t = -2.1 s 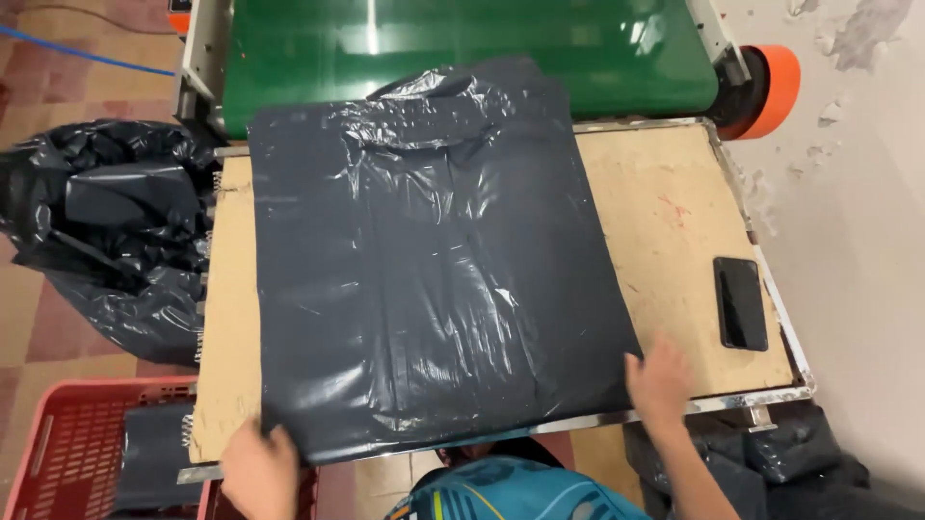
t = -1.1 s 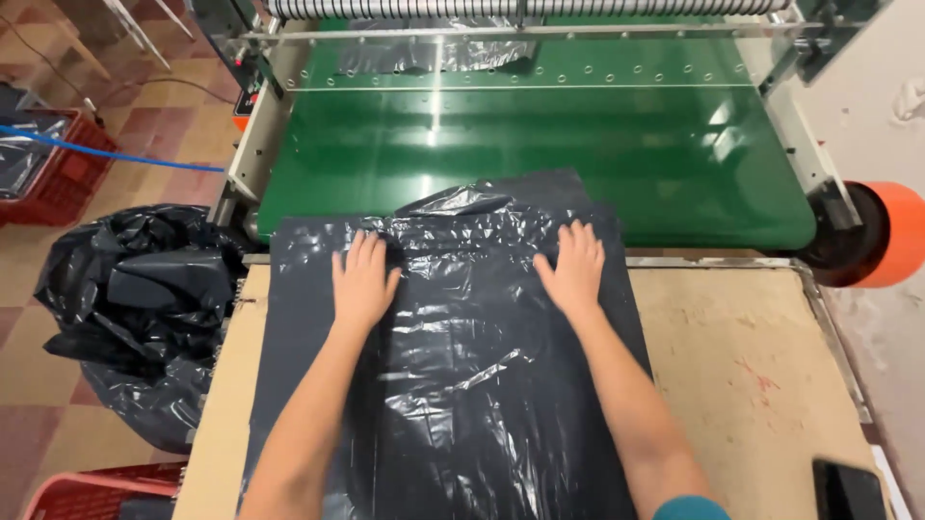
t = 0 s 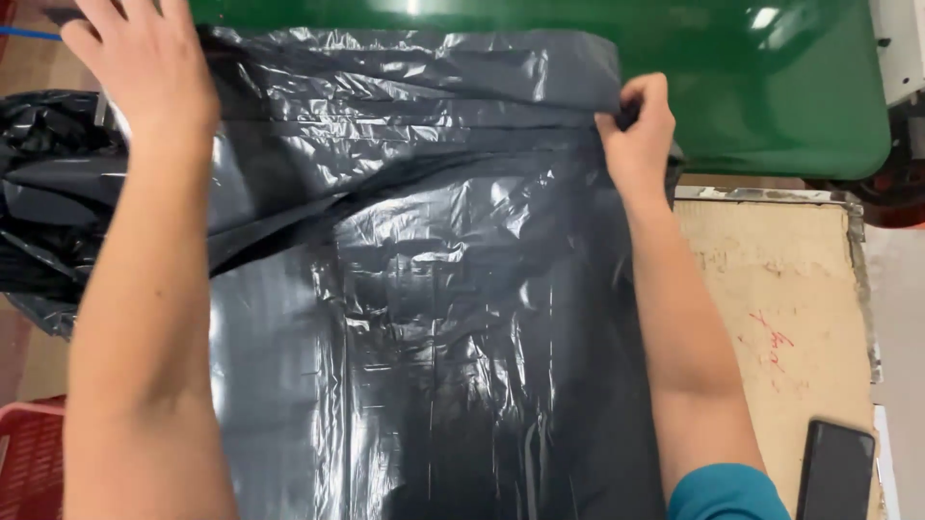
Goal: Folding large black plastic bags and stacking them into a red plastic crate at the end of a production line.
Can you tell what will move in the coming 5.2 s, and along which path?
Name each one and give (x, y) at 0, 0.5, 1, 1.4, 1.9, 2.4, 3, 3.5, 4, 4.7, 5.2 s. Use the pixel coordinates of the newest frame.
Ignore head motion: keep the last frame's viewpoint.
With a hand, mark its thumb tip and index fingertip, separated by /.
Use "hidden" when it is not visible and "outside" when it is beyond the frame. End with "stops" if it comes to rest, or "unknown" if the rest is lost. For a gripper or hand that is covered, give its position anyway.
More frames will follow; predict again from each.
black plastic bag: (426, 289) (417, 280) (419, 284) (426, 299) (436, 387) (416, 419) (425, 424) (421, 413) (418, 476) (426, 472) (434, 468)
left hand: (161, 57)/(168, 5) (437, 286)/(421, 226) (356, 314)/(356, 268) (416, 282)/(408, 250) (225, 237)/(264, 245) (200, 287)/(188, 285) (281, 319)/(260, 275) (199, 284)/(190, 279) outside outside/(371, 470) (439, 450)/(432, 398)
right hand: (605, 117)/(627, 103) (615, 73)/(635, 51) (485, 290)/(499, 234) (595, 183)/(623, 183) (632, 312)/(622, 305) (627, 314)/(624, 316) (553, 312)/(561, 263) (624, 252)/(620, 247) outside outside/(436, 465) (425, 438)/(442, 390)

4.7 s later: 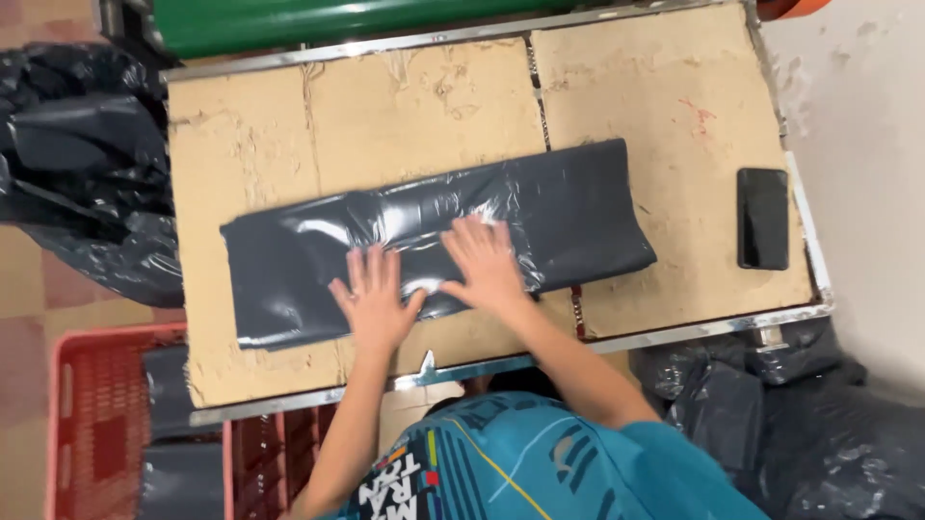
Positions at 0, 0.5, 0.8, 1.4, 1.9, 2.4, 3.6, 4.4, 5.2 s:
black plastic bag: (438, 243) (444, 246) (440, 245) (448, 264) (525, 259) (544, 250) (558, 244) (224, 451) (98, 446)
left hand: (422, 293)/(394, 253) (445, 231)/(431, 191) (346, 246)/(299, 214) (370, 360)/(363, 359) (424, 234)/(435, 244) (449, 259)/(439, 271) (536, 170)/(514, 160) outside (91, 493)/(86, 499)
right hand: (436, 286)/(444, 233) (432, 221)/(437, 179) (521, 191)/(542, 146) (412, 348)/(400, 308) (545, 304)/(540, 309) (559, 320)/(552, 315) (619, 223)/(647, 193) (347, 385)/(325, 359) (140, 393)/(130, 381)

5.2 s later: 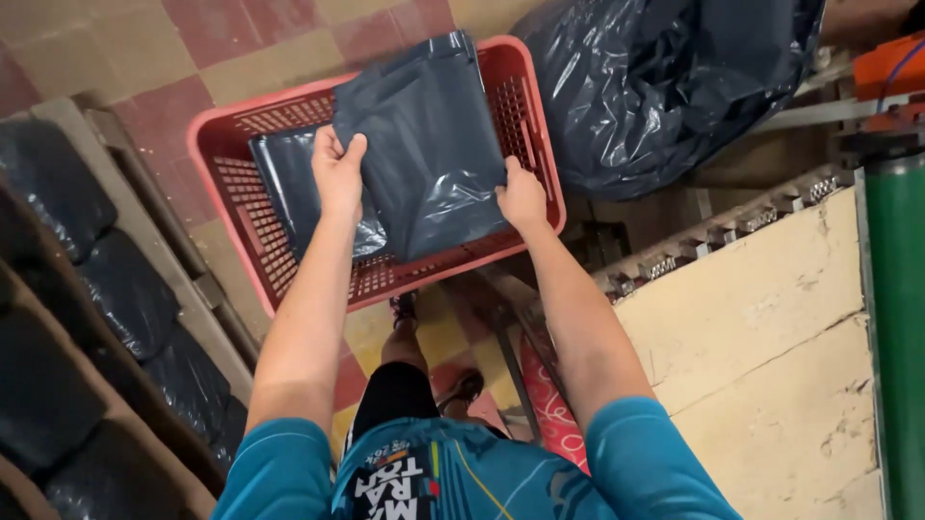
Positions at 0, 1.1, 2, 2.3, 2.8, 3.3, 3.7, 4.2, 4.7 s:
black plastic bag: (422, 147) (483, 199) stops
left hand: (352, 140)/(344, 139) (678, 445)/(684, 434) (719, 507)/(716, 490) (714, 511)/(710, 497) (722, 519)/(717, 510) (722, 517)/(715, 513) (720, 517)/(714, 513) outside/(714, 516) (822, 461)/(816, 445)
right hand: (498, 187)/(505, 167) outside/(768, 511) outside outside outside stops

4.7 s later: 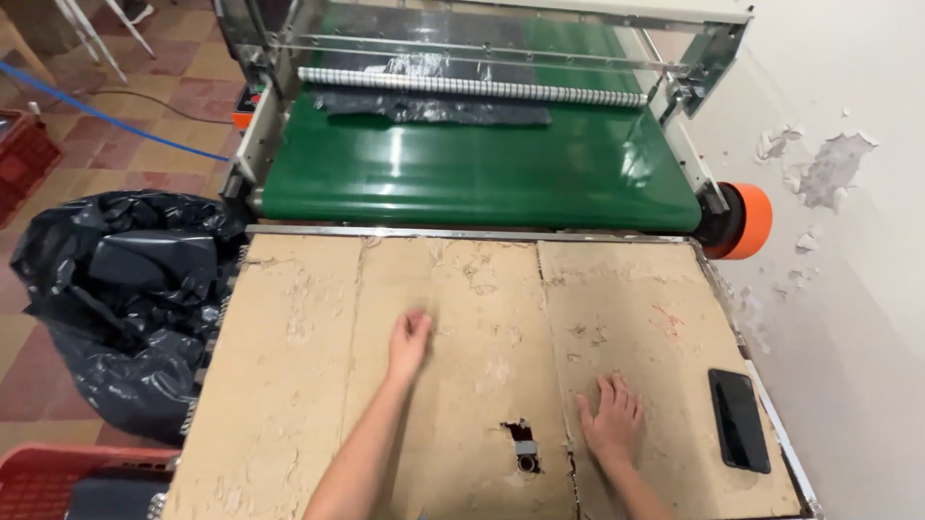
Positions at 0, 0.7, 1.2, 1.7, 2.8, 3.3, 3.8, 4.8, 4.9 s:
black plastic bag: (431, 69) (422, 188) (431, 284) (443, 421) (435, 326) (436, 330) (447, 354) (441, 377) (437, 374)
left hand: (426, 318)/(422, 313) (381, 262)/(388, 254) (327, 495)/(304, 458) outside (263, 468)/(238, 482) (239, 468)/(248, 478) (259, 510)/(250, 514) (446, 352)/(431, 318) (445, 347)/(431, 315)
right hand: (580, 395)/(600, 379) (587, 402)/(605, 385) (583, 395)/(637, 360) outside (616, 455)/(636, 439) (649, 442)/(654, 428) (662, 484)/(662, 467) (567, 243)/(594, 235) (564, 246)/(585, 233)

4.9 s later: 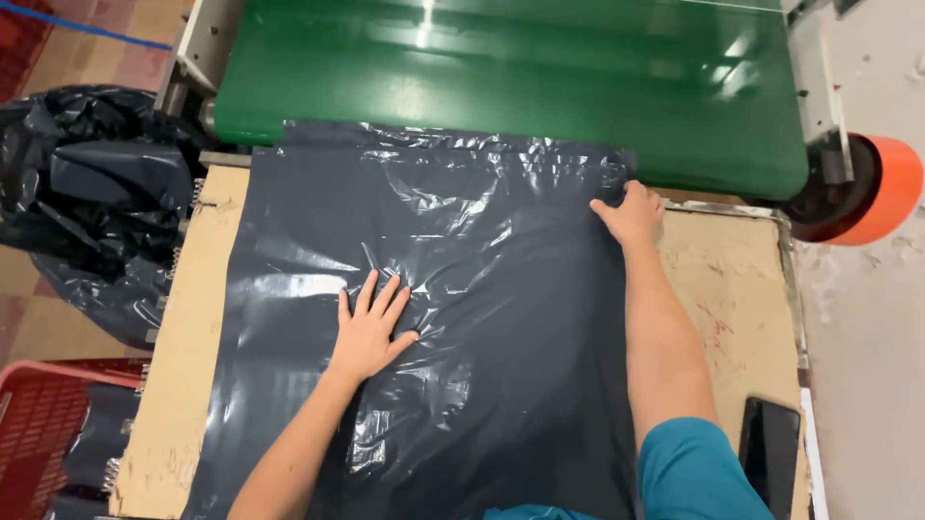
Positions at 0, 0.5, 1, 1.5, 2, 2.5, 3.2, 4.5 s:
black plastic bag: (431, 325) (423, 348) (413, 378) (408, 386) (433, 384) (419, 386) (420, 407) (471, 441)
left hand: (418, 335)/(408, 290) (358, 277)/(350, 236) (226, 286)/(228, 267) (361, 287)/(349, 247) (281, 240)/(276, 227) (247, 435)/(243, 423) (429, 407)/(431, 362) outside
right hand: (594, 205)/(627, 189) (605, 237)/(632, 219) (626, 323)/(609, 315) (479, 311)/(493, 263) (604, 251)/(603, 245) (628, 442)/(621, 448) (403, 387)/(429, 343) (406, 489)/(390, 480)

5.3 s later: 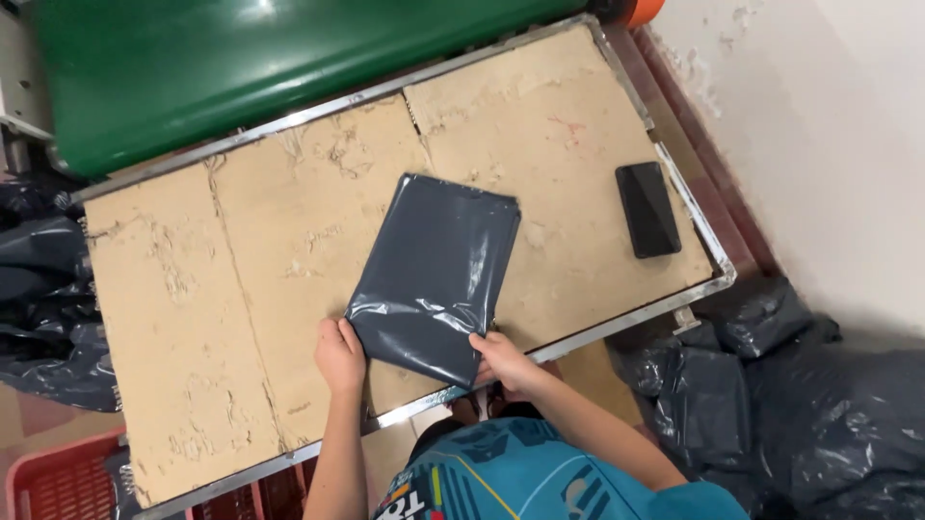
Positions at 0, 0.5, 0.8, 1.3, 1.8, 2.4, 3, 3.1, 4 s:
black plastic bag: (437, 279) (442, 287) (417, 326) outside outside outside outside outside outside
left hand: (341, 320)/(342, 329) (400, 238)/(385, 233) (363, 371)/(356, 367) outside outside outside outside outside outside
right hand: (464, 331)/(467, 345) (491, 283)/(507, 268) (475, 281)/(468, 252) (248, 475)/(217, 458) (167, 496)/(165, 491) (161, 465)/(160, 471) (161, 469)/(159, 476) (160, 469)/(160, 475) (190, 443)/(196, 447)

